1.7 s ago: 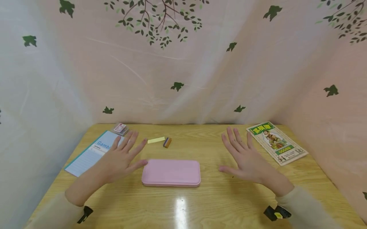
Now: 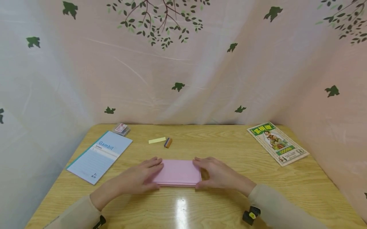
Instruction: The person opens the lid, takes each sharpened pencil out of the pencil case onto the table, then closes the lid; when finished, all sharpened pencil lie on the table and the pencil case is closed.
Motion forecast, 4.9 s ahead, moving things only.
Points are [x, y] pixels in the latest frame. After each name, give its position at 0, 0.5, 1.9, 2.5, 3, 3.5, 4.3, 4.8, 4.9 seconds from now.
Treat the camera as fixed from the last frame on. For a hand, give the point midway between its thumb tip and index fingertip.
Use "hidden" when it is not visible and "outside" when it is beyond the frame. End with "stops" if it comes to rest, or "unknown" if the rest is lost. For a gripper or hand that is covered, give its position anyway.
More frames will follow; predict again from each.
right hand: [194, 174] [191, 173] [189, 172] [189, 172] [189, 173] [185, 173] stops

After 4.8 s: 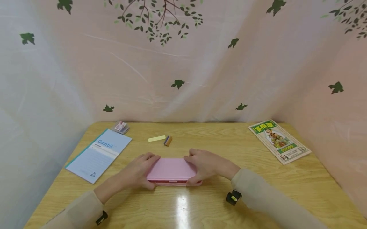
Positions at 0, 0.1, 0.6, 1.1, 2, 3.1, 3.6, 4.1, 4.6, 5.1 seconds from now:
pink pencil case: [173, 172] [172, 172] [172, 171] [173, 171] [174, 164] [174, 162] stops
left hand: [159, 171] [159, 170] [158, 170] [156, 167] [151, 160] [152, 159] stops
right hand: [185, 171] [185, 170] [186, 167] [190, 158] [201, 146] [201, 154] [201, 154] [197, 153] [182, 160] [177, 160]

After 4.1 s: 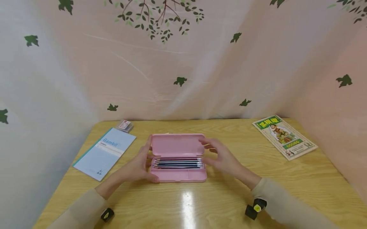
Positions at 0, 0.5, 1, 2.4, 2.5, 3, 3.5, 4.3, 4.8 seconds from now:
right hand: [200, 150] [185, 158] [181, 158] [183, 161] [184, 162] [184, 163] [185, 164] [185, 164] [184, 161]

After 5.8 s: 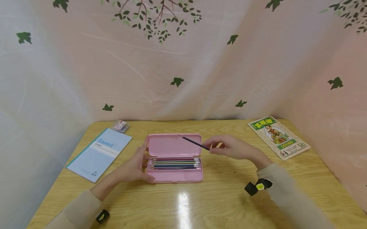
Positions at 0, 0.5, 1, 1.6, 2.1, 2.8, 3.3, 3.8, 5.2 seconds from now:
dark blue pencil: [200, 145] [218, 140] [228, 141] [232, 146] stops
right hand: [206, 149] [224, 143] [233, 142] [237, 146] [236, 146] [237, 145] [237, 146] [237, 146] [194, 159]

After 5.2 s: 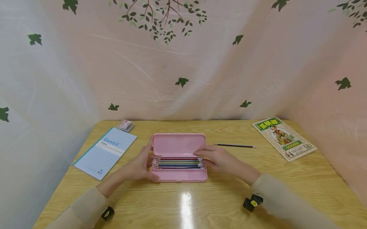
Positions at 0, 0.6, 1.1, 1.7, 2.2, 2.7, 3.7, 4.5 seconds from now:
dark blue pencil: hidden hidden hidden hidden hidden hidden [177, 164] [208, 151]
right hand: [198, 159] [192, 163] [191, 164] [190, 167] [190, 169] [190, 168] [191, 165] [222, 151]

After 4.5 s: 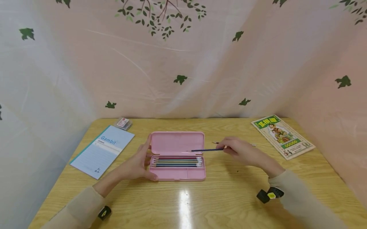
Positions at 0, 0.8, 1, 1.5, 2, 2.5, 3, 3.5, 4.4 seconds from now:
dark blue pencil: [206, 150] [235, 147] stops
right hand: [221, 150] [245, 148] [245, 148] [243, 147] [243, 148] [243, 148] [227, 145] [205, 157] [191, 164]

